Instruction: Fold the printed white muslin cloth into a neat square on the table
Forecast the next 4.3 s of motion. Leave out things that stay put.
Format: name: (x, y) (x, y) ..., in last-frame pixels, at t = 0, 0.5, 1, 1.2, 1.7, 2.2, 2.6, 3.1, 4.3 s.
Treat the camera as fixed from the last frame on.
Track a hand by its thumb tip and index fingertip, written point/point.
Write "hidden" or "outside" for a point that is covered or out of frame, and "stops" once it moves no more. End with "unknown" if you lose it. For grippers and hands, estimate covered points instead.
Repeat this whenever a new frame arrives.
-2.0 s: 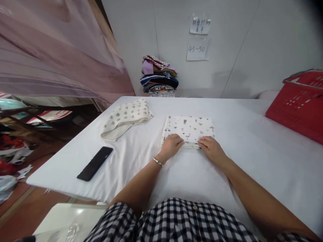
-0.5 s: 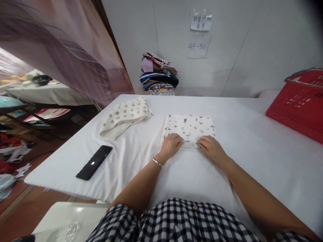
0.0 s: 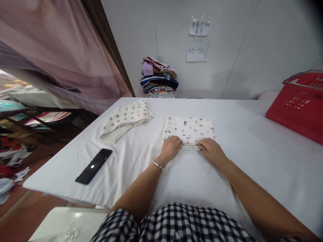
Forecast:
left hand: (183, 143)/(183, 145) (183, 142)/(182, 145) (184, 144)/(184, 143) (184, 144)/(184, 144) (184, 148)/(185, 145) (182, 147)/(183, 146) (178, 140)/(177, 141) (176, 140)/(173, 136) (177, 130)/(172, 124)
right hand: (201, 145)/(197, 146) (199, 146)/(195, 145) (199, 145)/(195, 144) (200, 145)/(195, 145) (198, 148)/(194, 147) (198, 148)/(192, 148) (189, 149)/(183, 143) (186, 154)/(180, 144) (198, 130)/(201, 124)

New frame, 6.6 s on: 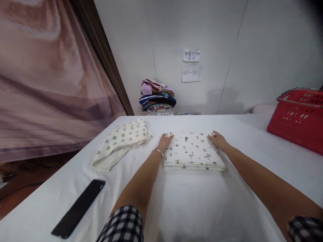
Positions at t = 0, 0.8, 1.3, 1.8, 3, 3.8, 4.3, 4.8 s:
white printed muslin cloth: (192, 150) (196, 154) stops
left hand: (173, 136)/(167, 134) (180, 169)/(182, 160) (172, 167)/(178, 159) (181, 169)/(183, 159) (221, 165)/(221, 164) stops
right hand: (208, 137)/(212, 132) (230, 167)/(224, 162) (225, 168)/(217, 164) (229, 165)/(223, 161) (227, 167)/(224, 163) (227, 165)/(223, 167) (227, 168)/(225, 170) (227, 167)/(225, 170)

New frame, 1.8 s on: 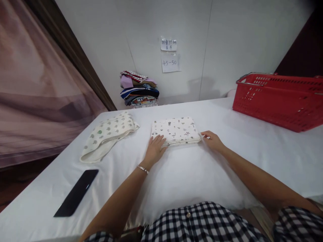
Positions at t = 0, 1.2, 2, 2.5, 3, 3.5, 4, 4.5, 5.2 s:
left hand: (166, 147)/(167, 140) (197, 139)/(197, 139) (195, 139)/(198, 137) (195, 139)/(197, 138) (196, 139)/(198, 137) (197, 137)/(198, 139) (196, 137)/(199, 137) (195, 138)/(197, 139) (195, 140)/(197, 138)
right hand: (202, 138)/(199, 135) (201, 139)/(199, 137) (201, 138)/(199, 140) stops

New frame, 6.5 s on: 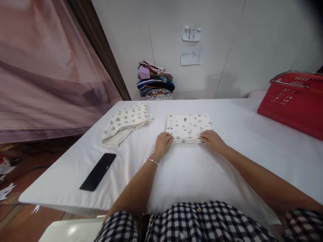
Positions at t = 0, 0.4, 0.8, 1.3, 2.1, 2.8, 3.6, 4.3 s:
left hand: (173, 138)/(174, 139) (172, 139)/(174, 140) (173, 142)/(174, 139) (175, 143)/(175, 138) (181, 140)/(180, 138) (184, 140)/(186, 141) (183, 139)/(184, 139) (183, 141)/(183, 136)
right hand: (201, 138)/(199, 140) (203, 140)/(200, 141) (202, 141)/(198, 140) (200, 142)/(196, 139) (194, 141)/(192, 139) (196, 138)/(193, 140) (194, 139)/(189, 135) (192, 142)/(189, 137)

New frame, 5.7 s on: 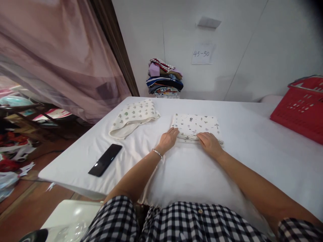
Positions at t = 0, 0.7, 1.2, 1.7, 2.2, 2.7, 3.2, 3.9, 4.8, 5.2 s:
left hand: (174, 136)/(179, 134) (183, 139)/(184, 141) (184, 138)/(184, 141) (184, 139)/(184, 140) (184, 137)/(185, 138) (183, 136)/(184, 138) (184, 139)/(185, 140) (182, 139)/(183, 136) (169, 134)/(171, 136) (168, 139)/(170, 133)
right hand: (200, 139)/(196, 137) (194, 138)/(192, 136) (194, 137)/(191, 135) (193, 141)/(191, 136) (193, 139)/(191, 135) (197, 138)/(193, 136) (198, 139)/(196, 142) (195, 141)/(192, 137) (183, 140)/(181, 139) (173, 138)/(173, 137)

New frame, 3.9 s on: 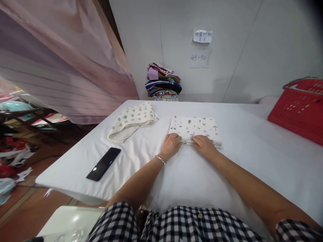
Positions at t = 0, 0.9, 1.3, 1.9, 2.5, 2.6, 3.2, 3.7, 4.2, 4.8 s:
left hand: (181, 142)/(182, 139) (168, 137)/(170, 138) (167, 142)/(169, 136) (170, 143)/(170, 144) (169, 143)/(170, 145) (169, 143)/(170, 145) (167, 144)/(169, 145) (170, 138)/(169, 142) (169, 138)/(168, 142) (172, 135)/(170, 139)
right hand: (194, 143)/(190, 139) (182, 142)/(180, 142) (172, 141)/(172, 140) (174, 140)/(172, 139) (175, 139)/(174, 139) (175, 140)/(174, 140) (175, 141)/(174, 143) (173, 142)/(172, 142) (217, 149)/(210, 143) (216, 139)/(220, 145)

